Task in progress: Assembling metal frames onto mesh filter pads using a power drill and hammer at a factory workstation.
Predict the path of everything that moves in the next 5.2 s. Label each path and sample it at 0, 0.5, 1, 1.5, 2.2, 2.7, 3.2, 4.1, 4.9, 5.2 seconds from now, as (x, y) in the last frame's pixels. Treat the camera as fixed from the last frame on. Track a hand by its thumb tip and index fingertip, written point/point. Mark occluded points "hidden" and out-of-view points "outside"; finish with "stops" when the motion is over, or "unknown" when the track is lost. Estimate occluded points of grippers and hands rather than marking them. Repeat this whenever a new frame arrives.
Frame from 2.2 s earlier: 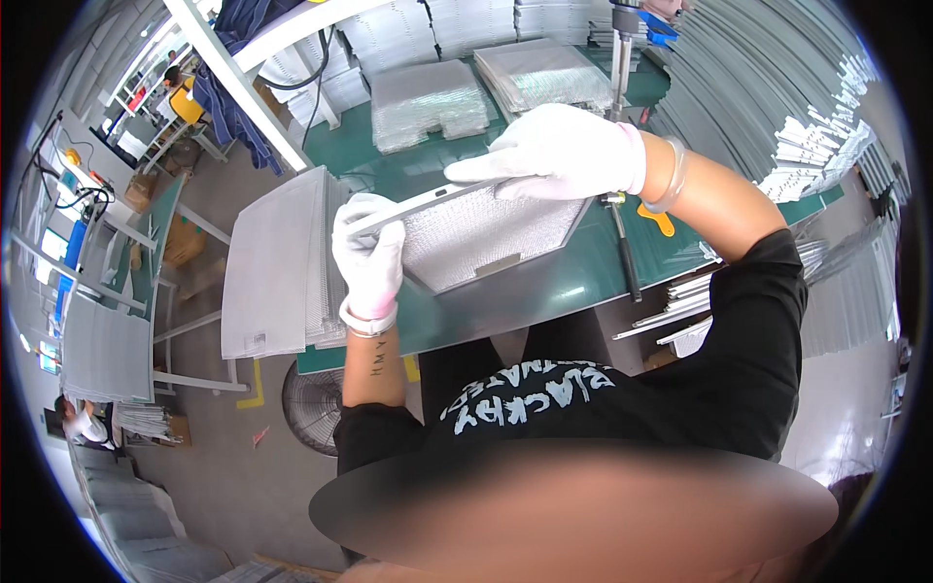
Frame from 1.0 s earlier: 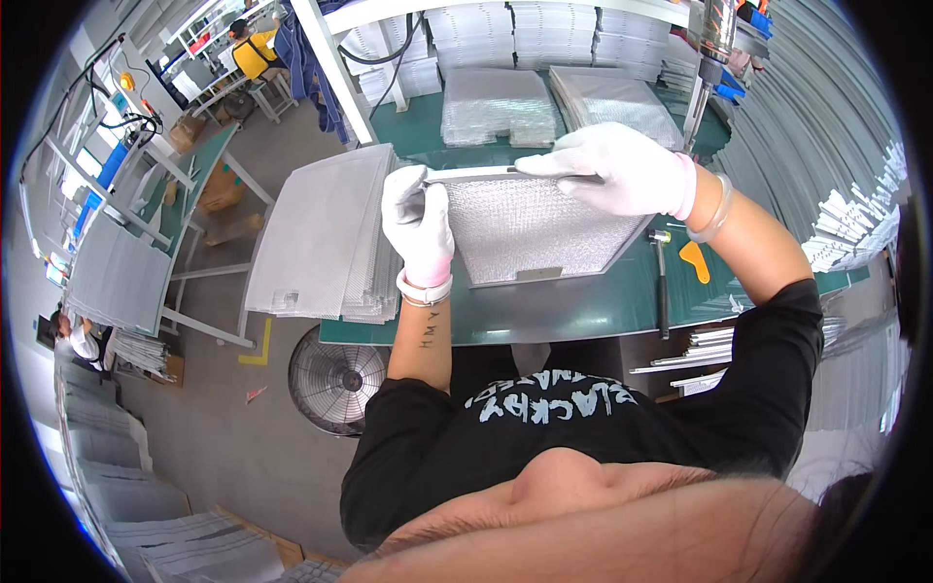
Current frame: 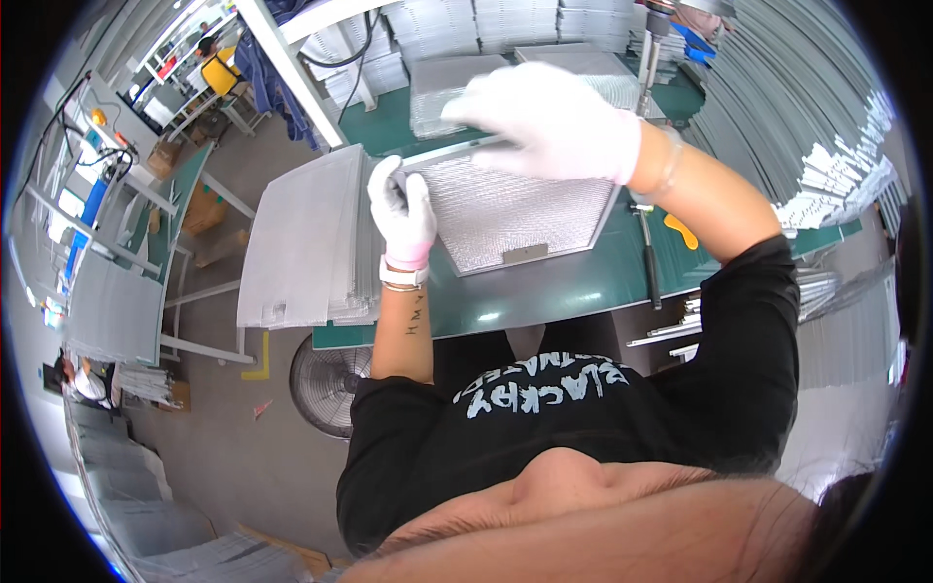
framed mesh filter: (510, 207) (511, 208) (497, 193) (496, 193) (498, 190) (496, 189) stops
black-handled hammer: (649, 254) (649, 246) (730, 169) (770, 129) (660, 229) (660, 218) stops
power drill with support arm: (659, 15) (659, 15) hidden hidden hidden (653, 43) (656, 51) (657, 62) hidden hidden
left hand: (416, 177)/(393, 158) (594, 186)/(611, 176) (615, 190)/(608, 136) (613, 183)/(602, 123) (620, 191)/(608, 136) (624, 181)/(608, 175) (622, 181)/(614, 175) (621, 177)/(613, 171) (619, 187)/(612, 173) (615, 188)/(609, 172)
right hand: (483, 143)/(471, 115) (650, 273)/(660, 253) (748, 242)/(749, 186) (764, 206)/(780, 147) (678, 264)/(668, 227) outside outside outside (639, 1)/outside (633, 9)/outside

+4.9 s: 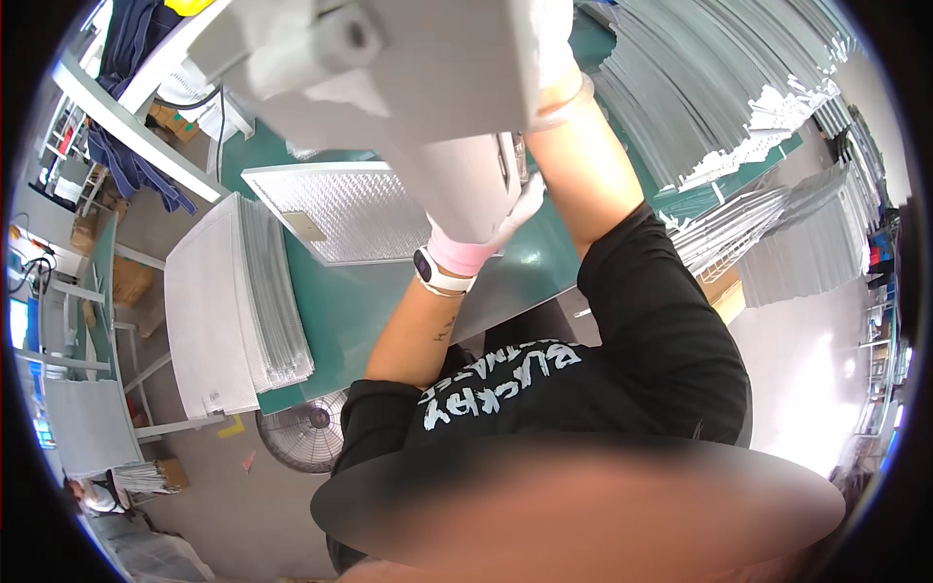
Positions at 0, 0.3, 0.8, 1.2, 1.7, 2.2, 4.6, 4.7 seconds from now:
framed mesh filter: (372, 213) (381, 213) (388, 253) (411, 311) (489, 362) (487, 366) (466, 353) (436, 315)
power drill with support arm: hidden hidden (530, 22) (512, 43) (527, 96) (543, 126) (590, 41) hidden
left hand: (530, 176)/(519, 161) (525, 178)/(515, 161) (507, 248)/(491, 251) (438, 405)/(435, 404) (460, 318)/(446, 312) (485, 337)/(469, 326) (452, 285)/(430, 280) (412, 208)/(384, 210)
right hand: outside outside outside outside outside/(516, 0) (607, 81)/(519, 121) outside unknown

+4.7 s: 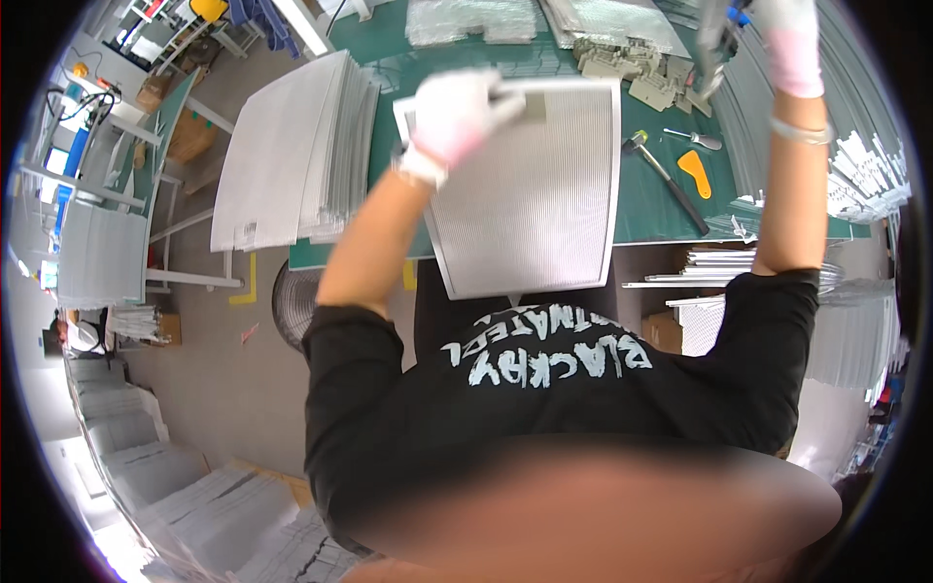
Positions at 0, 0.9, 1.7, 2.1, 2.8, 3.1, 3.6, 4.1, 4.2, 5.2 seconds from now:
framed mesh filter: (522, 192) (668, 225) (698, 351) (701, 348) (722, 323) stops
notched mesh sheet: (271, 154) (271, 154) (277, 140) (211, 197) (527, 166) (507, 159) (506, 152) (506, 152) (506, 152) hidden
notched mesh sheet: (469, 15) (469, 15) (469, 15) (469, 15) (469, 15) (471, 4) (486, 15) (491, 120) (501, 130) (516, 137)
left hand: (522, 104)/(493, 100) (567, 178)/(551, 95) (247, 189)/(236, 199) (221, 172)/(234, 146) (495, 214)/(478, 169) (484, 218)/(470, 171) (431, 178)/(436, 144) (436, 212)/(426, 199) (449, 216)/(435, 201) (463, 223)/(428, 190)

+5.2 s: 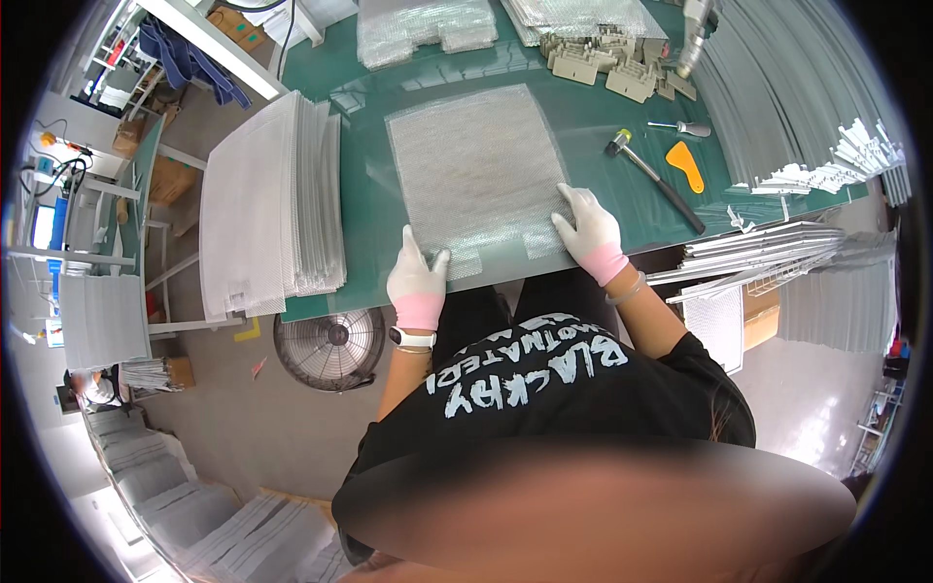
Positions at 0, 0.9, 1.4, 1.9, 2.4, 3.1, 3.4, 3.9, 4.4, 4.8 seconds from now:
notched mesh sheet: (481, 178) (499, 166) (499, 166) (499, 166) (499, 166) (499, 166) hidden hidden hidden hidden
shiny notched mesh sheet: (586, 15) outside outside outside (602, 83) (512, 98) (499, 158) (478, 169) (480, 168) (494, 209)
left hand: (446, 253)/(405, 225) (442, 254)/(417, 215) (459, 268)/(440, 226) (478, 274)/(464, 239) (446, 231)/(486, 190) (461, 234)/(457, 183) (453, 251)/(404, 208) (451, 245)/(417, 209) (447, 242)/(414, 199) (458, 285)/(443, 234)
right hand: (558, 216)/(564, 185) (568, 17)/outside (598, 7)/(598, 3) outside (573, 191)/(577, 180) (612, 241)/(603, 211) (581, 219)/(609, 160) (552, 215)/(575, 166) (557, 204)/(566, 175) (635, 92)/(631, 72)

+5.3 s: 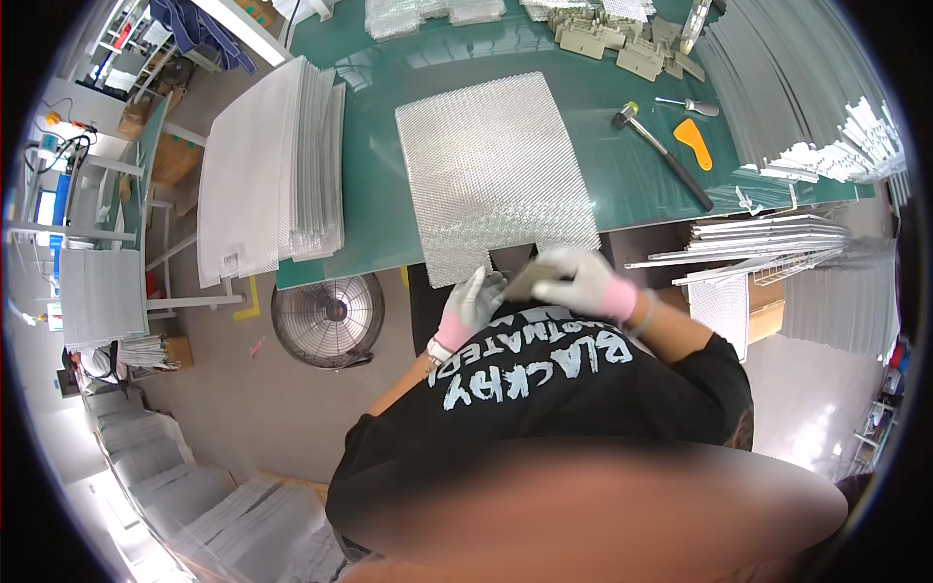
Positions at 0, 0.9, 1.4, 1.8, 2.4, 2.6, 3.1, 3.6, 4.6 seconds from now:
shiny notched mesh sheet: (493, 172) (498, 177) (498, 179) (498, 176) (529, 179) (526, 195) (530, 196) (528, 194) (523, 178)
gray plastic latch: (531, 277) (521, 278) (521, 276) (518, 268) (569, 268) (586, 270) (579, 272) (575, 267) (547, 246)
left hand: (477, 269)/(491, 274) (506, 273)/(513, 282) (504, 273)/(513, 279) (499, 274)/(511, 270) (560, 236)/(569, 191) (576, 257)/(586, 218) (565, 253)/(580, 222) (575, 242)/(575, 217) (528, 205)/(531, 170)
right hand: (542, 279)/(533, 265) (553, 251)/(546, 267) (550, 251)/(551, 271) (548, 252)/(544, 267) (575, 259)/(559, 258) (594, 253)/(582, 250) (587, 244)/(576, 251) (593, 244)/(576, 248) (548, 319)/(538, 314)

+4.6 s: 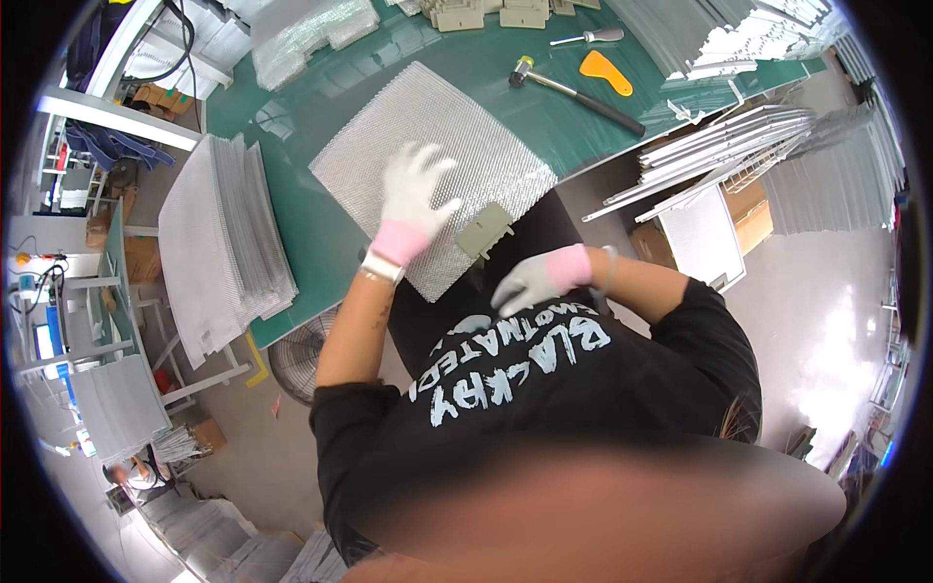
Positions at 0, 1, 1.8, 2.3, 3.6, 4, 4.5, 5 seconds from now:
shiny notched mesh sheet: (432, 175) (399, 117) (392, 126) (392, 126) (405, 144) (379, 109) (363, 127) (356, 147)
gray plastic latch: (484, 230) (421, 174) (423, 174) (423, 174) (404, 215) (393, 167) (396, 179) (400, 193)
long metal frame strip: hidden (684, 171) (511, 228) (559, 332) (557, 282) (547, 264) (553, 234) (544, 229)
left hand: (449, 198)/(439, 164) (392, 170)/(366, 133) (236, 318)/(264, 291) (284, 284)/(311, 286) (465, 210)/(480, 206) (452, 132)/(458, 125) (452, 138)/(458, 129) (323, 241)/(303, 222)
right hand: (505, 303)/(499, 300) (607, 203)/(601, 206) (700, 155)/(686, 149) (645, 31)/(627, 42) (514, 199)/(511, 154) (507, 180)/(496, 147) (476, 145)/(468, 117) (452, 140)/(452, 136)

